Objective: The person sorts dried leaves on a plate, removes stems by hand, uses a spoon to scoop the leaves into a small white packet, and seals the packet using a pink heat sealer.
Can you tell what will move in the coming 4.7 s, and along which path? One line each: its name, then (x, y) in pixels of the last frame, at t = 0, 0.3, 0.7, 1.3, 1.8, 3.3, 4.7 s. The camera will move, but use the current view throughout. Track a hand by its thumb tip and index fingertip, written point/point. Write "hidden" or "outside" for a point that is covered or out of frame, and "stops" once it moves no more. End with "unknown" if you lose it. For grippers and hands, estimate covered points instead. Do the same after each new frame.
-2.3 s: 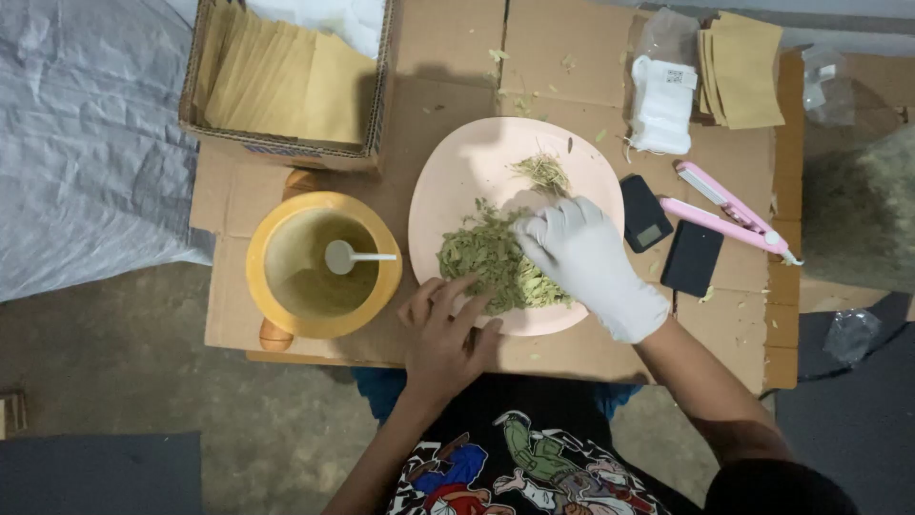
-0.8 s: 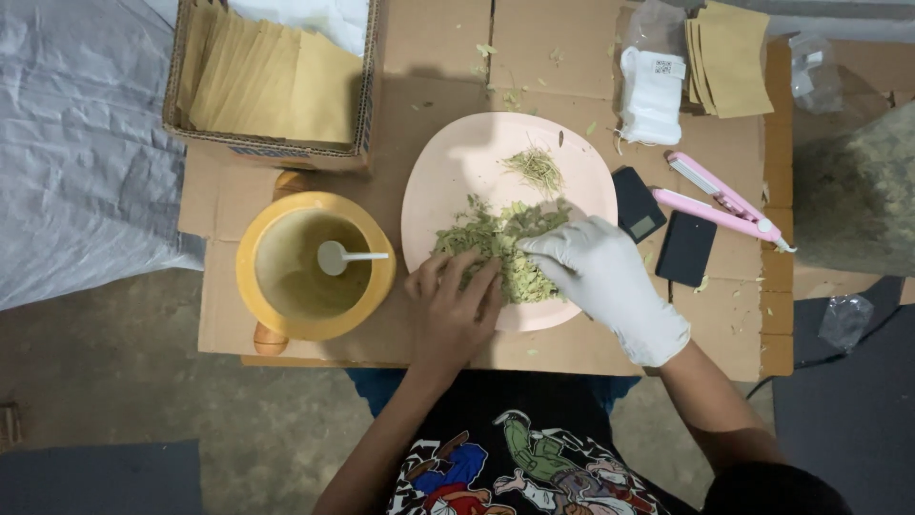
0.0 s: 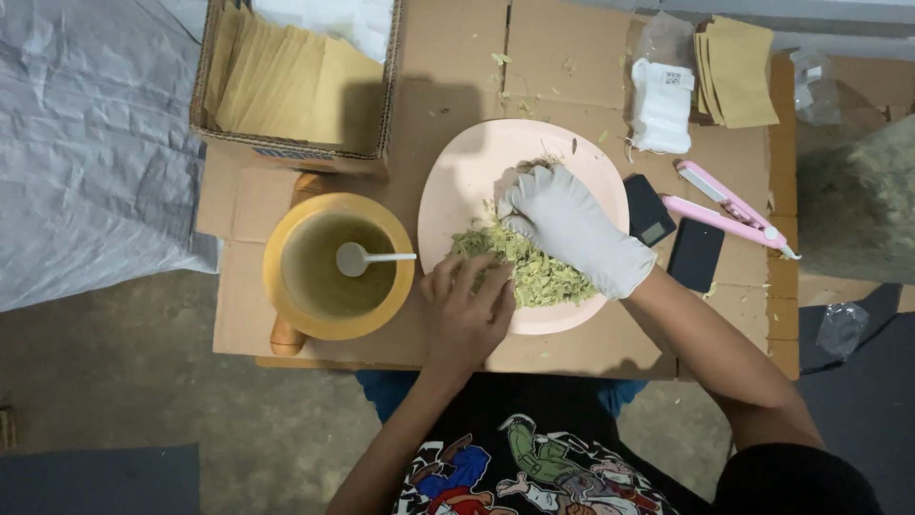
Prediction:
left hand: (512, 283)/(512, 269) (512, 285)/(513, 270) (512, 285)/(514, 272) (514, 287)/(515, 273) (546, 309)/(529, 274) (514, 315)/(512, 285) (523, 319)/(518, 283)
right hand: (511, 225)/(522, 208) (514, 215)/(527, 208) (573, 160)/(586, 158) (587, 174)/(599, 159) (573, 294)/(571, 256) (538, 269)/(527, 254) (535, 281)/(523, 263)

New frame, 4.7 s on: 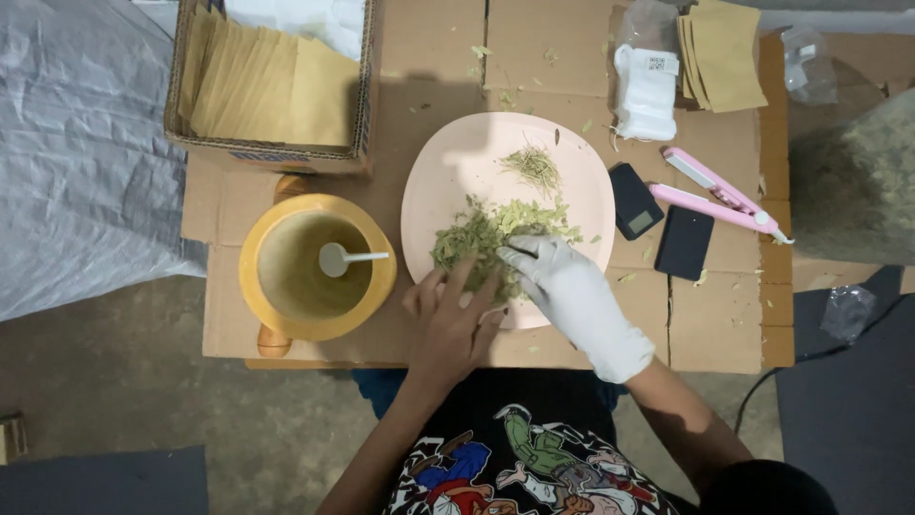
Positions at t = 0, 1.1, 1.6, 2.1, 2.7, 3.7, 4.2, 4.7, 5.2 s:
left hand: (504, 312)/(500, 276) (513, 305)/(498, 264) (524, 323)/(509, 300) (527, 321)/(527, 273) (541, 305)/(532, 268) (519, 281)/(523, 263) (537, 266)/(539, 253) (534, 262)/(530, 261) (524, 268)/(527, 268)
right hand: (520, 274)/(507, 255) (546, 261)/(535, 255) (533, 277)/(525, 253) (547, 281)/(545, 263) (570, 279)/(574, 269) (567, 272)/(569, 267) (566, 264)/(564, 257) (556, 263)/(556, 260) (541, 259)/(536, 253)

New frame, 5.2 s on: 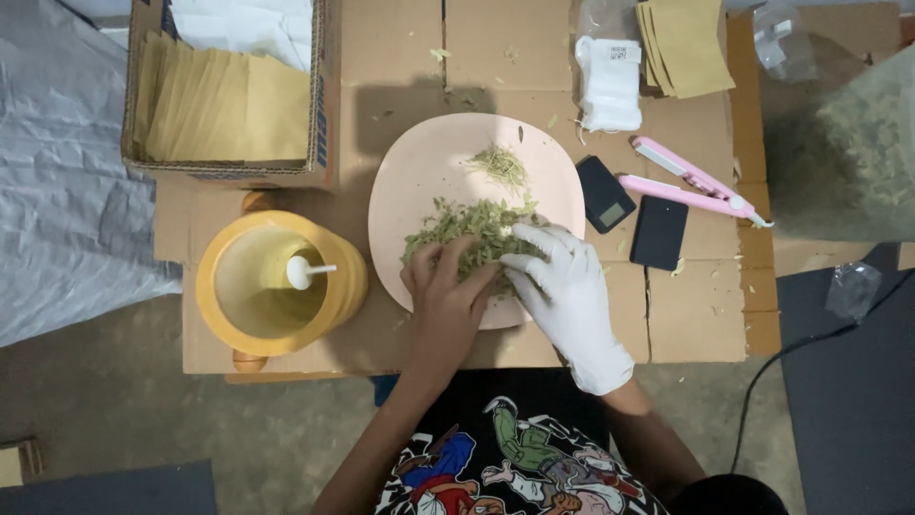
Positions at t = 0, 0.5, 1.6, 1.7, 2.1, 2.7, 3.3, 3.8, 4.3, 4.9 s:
right hand: (508, 262)/(502, 255) (512, 257)/(512, 253) (514, 269)/(512, 266) (513, 272)/(511, 265) (508, 279)/(511, 274) (507, 282)/(507, 276) (510, 277)/(513, 263) (510, 273)/(509, 266) (538, 253)/(534, 253) (538, 251)/(545, 256)

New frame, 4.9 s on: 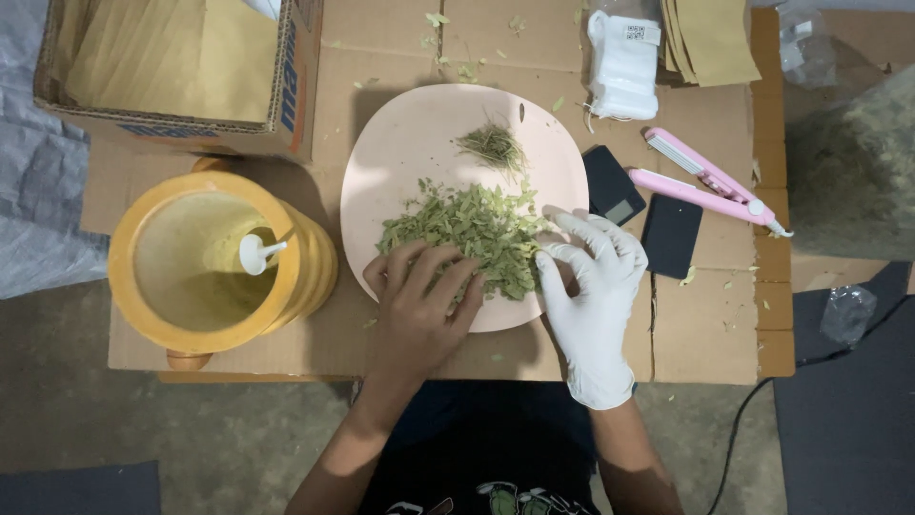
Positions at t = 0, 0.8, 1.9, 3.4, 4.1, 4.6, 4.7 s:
left hand: (482, 272)/(478, 266) (485, 273)/(483, 263) (496, 287)/(501, 279) (502, 295)/(497, 289) (492, 290)/(493, 286) (496, 290)/(483, 288) (492, 294)/(480, 287)
right hand: (535, 246)/(543, 253) (521, 254)/(531, 259) (514, 272)/(520, 269) (508, 281)/(504, 276) (513, 279)/(511, 275) (526, 249)/(535, 256) (529, 224)/(538, 230)

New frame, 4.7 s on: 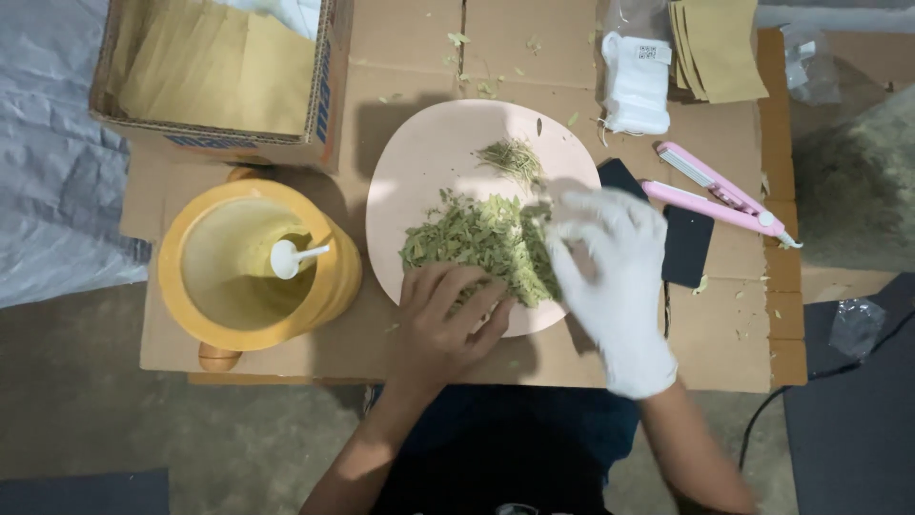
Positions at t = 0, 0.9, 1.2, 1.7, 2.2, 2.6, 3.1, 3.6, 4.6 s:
pile of dried green leaves: (482, 246) (483, 250) (481, 248) (479, 248) (467, 261) (480, 251) stops
left hand: (514, 298)/(503, 292) (466, 296)/(454, 285) (490, 307)/(489, 271) (489, 303)/(467, 247) (491, 309)/(460, 255) (491, 291)/(494, 262) (520, 281)/(526, 272) (510, 281)/(508, 272) (528, 324)/(509, 293)
right hand: (548, 233)/(558, 238) (527, 292)/(540, 275) (513, 268)/(529, 243) (514, 253)/(521, 234) (475, 217)/(489, 215) (516, 265)/(521, 257) (525, 280)/(530, 271) (543, 264)/(541, 260) (545, 268)/(540, 260)

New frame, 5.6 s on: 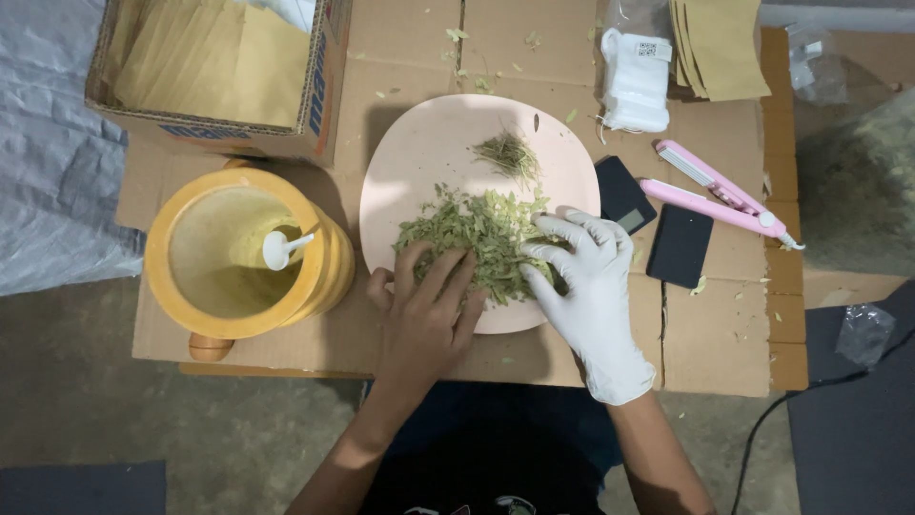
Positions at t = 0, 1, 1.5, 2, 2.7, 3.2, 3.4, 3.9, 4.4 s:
pile of dried green leaves: (475, 242) (470, 246) (475, 239) (457, 244) (452, 254) (462, 245) (466, 245) stops
left hand: (485, 287)/(476, 258) (451, 285)/(451, 292) (443, 293)/(442, 281) (446, 277)/(441, 277) (446, 276)/(442, 274) (477, 275)/(472, 254) (486, 281)/(491, 272) (499, 283)/(502, 279) (492, 286)/(499, 281)
right hand: (524, 261)/(528, 255) (485, 259)/(466, 251) (463, 279)/(451, 259) (486, 252)/(461, 243) (449, 215)/(452, 209) (494, 263)/(491, 254) (507, 268)/(503, 259) (513, 274)/(508, 268) (519, 274)/(513, 267)

